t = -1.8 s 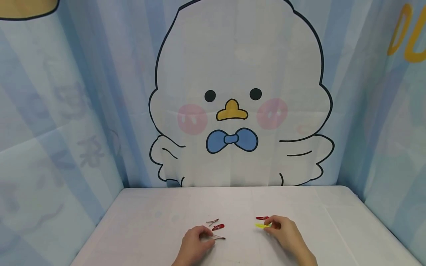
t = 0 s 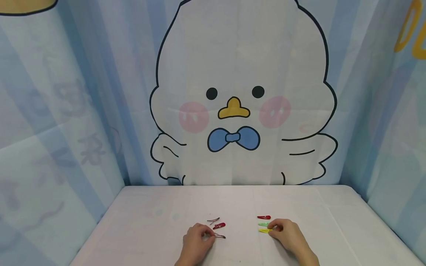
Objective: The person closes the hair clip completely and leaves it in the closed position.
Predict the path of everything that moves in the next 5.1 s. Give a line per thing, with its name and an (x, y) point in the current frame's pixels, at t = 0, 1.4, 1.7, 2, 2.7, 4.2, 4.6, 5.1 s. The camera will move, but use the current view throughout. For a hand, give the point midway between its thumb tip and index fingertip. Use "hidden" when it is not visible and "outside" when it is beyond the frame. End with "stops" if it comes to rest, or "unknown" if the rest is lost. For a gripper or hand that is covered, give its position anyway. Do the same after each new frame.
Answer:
red hair clip: (219, 236) hidden (216, 223) (220, 222) (226, 224) (228, 228) stops
left hand: (216, 234) (215, 222) (216, 220) (216, 219) (221, 221) (226, 224) (225, 225) (224, 227)
right hand: (269, 229) (265, 213) (259, 214) (254, 214) (241, 218) (232, 226) stops

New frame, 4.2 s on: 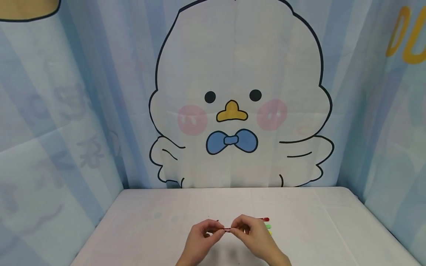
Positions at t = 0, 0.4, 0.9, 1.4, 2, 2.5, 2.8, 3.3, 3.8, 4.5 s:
red hair clip: (227, 230) (226, 230) (226, 231) (225, 230) (227, 230) (228, 229) (232, 228) (243, 227) (255, 229) (263, 234)
left hand: (225, 226) (224, 226) (223, 229) (222, 226) (223, 225) (218, 223) (214, 223) (208, 222) (206, 216) (207, 220)
right hand: (231, 227) (230, 228) (230, 229) (228, 229) (230, 229) (232, 227) (235, 227) (246, 228) (258, 230) (266, 234)

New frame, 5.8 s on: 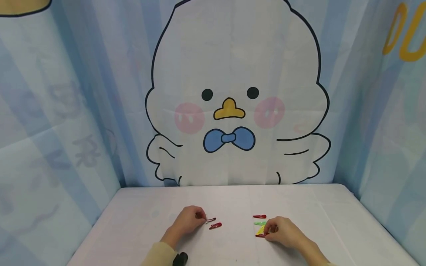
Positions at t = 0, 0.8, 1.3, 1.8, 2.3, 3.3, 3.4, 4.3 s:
red hair clip: (210, 220) (207, 213) (207, 208) (206, 207) (209, 213) (218, 221) stops
left hand: (206, 219) (204, 213) (204, 208) (203, 206) (205, 211) (214, 217) stops
right hand: (265, 233) (267, 215) (261, 206) (254, 203) (241, 207) (222, 220) stops

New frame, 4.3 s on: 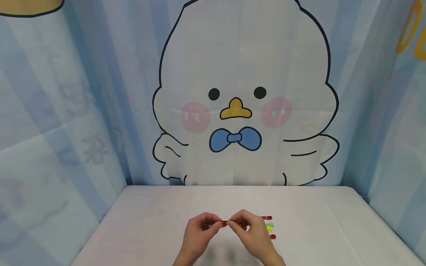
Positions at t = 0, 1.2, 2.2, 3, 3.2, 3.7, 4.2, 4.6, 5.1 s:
red hair clip: (225, 222) (227, 221) (231, 220) (238, 212) (239, 211) (243, 212) (246, 214) stops
right hand: (231, 220) (230, 220) (235, 220) (242, 213) (242, 211) (246, 211) (249, 213) stops

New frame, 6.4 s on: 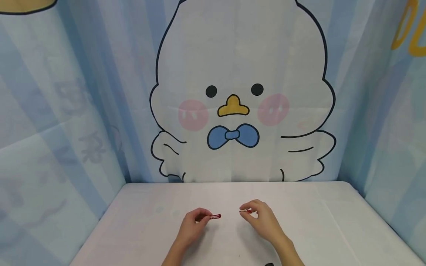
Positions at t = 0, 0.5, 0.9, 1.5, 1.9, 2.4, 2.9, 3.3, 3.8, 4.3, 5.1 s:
red hair clip: (215, 216) (218, 217) (222, 218) (225, 217) (225, 217) (224, 219) (225, 219) (224, 218) (224, 218) (229, 213) (241, 207)
left hand: (212, 215) (214, 215) (217, 214) (222, 214) (222, 214) (221, 217) (222, 216) (221, 216) (221, 215) (217, 212) (200, 205)
right hand: (241, 210) (234, 213) (229, 215) (230, 215) (230, 215) (230, 217) (231, 218) (229, 217) (228, 218) (234, 215) (244, 209)

